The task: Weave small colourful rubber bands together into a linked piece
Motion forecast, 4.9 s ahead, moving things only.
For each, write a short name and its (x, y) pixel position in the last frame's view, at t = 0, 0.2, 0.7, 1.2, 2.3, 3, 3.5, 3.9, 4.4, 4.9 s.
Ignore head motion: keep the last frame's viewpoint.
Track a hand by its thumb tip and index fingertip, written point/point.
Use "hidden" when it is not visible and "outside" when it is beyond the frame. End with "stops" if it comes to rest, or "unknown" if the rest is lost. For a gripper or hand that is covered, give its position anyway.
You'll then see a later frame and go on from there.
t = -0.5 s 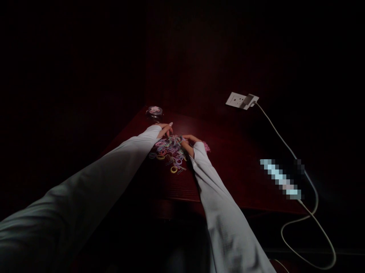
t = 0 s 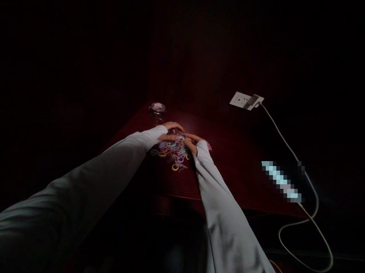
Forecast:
left hand: (181, 138)/(183, 133) (181, 144)/(182, 135) (178, 135)/(180, 135) (180, 136)/(181, 134) (183, 140)/(185, 138) (184, 132)/(184, 130) (184, 129)/(183, 130) (185, 129)/(183, 130) stops
right hand: (179, 136)/(179, 135) (179, 137)/(181, 134) (180, 136)/(180, 134) (211, 124)/(195, 132) (209, 123)/(193, 133) (190, 131)/(190, 142) (185, 138)/(187, 138) (176, 144)/(179, 144) (178, 141)/(180, 142) (179, 142)/(178, 143)

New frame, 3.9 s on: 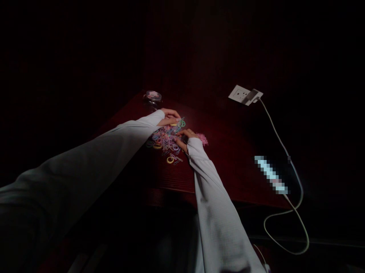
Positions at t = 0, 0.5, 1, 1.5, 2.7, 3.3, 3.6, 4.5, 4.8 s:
left hand: (182, 120)/(180, 122) (182, 120)/(180, 122) (182, 118)/(179, 122) (183, 118)/(179, 123) (183, 122)/(179, 129) (182, 134)/(177, 132) (182, 127)/(177, 129) (183, 126)/(178, 130) (183, 123)/(177, 129)
right hand: (171, 136)/(175, 137) (175, 133)/(176, 134) (175, 135)/(174, 135) (170, 136)/(174, 139) (179, 130)/(182, 136) (178, 127)/(182, 135) (179, 126)/(183, 136) (183, 122)/(184, 137) (176, 130)/(182, 140)

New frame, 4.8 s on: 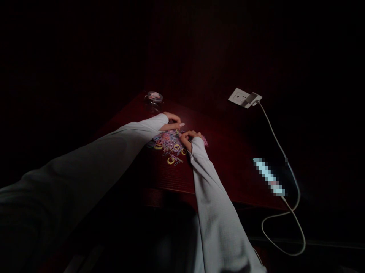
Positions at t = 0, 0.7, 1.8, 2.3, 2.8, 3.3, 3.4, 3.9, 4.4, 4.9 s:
left hand: (184, 125)/(177, 130) (183, 131)/(177, 132) (183, 135)/(177, 136) (181, 134)/(177, 137) (181, 131)/(177, 137) (181, 130)/(177, 137) (181, 131)/(177, 138) (182, 130)/(171, 135) stops

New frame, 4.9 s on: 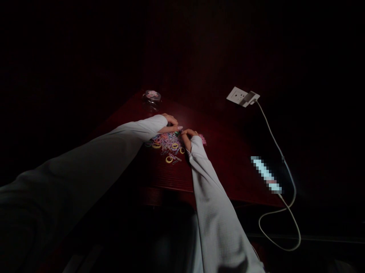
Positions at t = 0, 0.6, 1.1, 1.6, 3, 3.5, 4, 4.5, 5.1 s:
left hand: (181, 128)/(170, 133) (181, 128)/(170, 133) (181, 128)/(170, 133) (182, 127)/(170, 133) (182, 125)/(173, 132) (182, 126)/(171, 132) (179, 121)/(173, 127) (177, 124)/(173, 128) (178, 124)/(173, 130)
right hand: (180, 132)/(180, 137) (178, 131)/(179, 138) (177, 132)/(178, 139) (179, 130)/(179, 137) (174, 135)/(172, 137) (176, 135)/(175, 137) (177, 133)/(177, 134) (177, 134)/(176, 132) (173, 137)/(172, 137)

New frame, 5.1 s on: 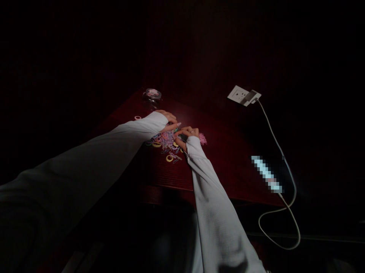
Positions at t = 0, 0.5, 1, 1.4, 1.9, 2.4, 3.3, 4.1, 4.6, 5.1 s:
right hand: (173, 136)/(172, 137) (174, 131)/(175, 134) (175, 132)/(176, 132) (173, 131)/(174, 133) (174, 130)/(174, 133) (176, 128)/(175, 134) (179, 128)/(178, 134) (178, 126)/(178, 135) (179, 128)/(177, 135) (180, 128)/(180, 137)

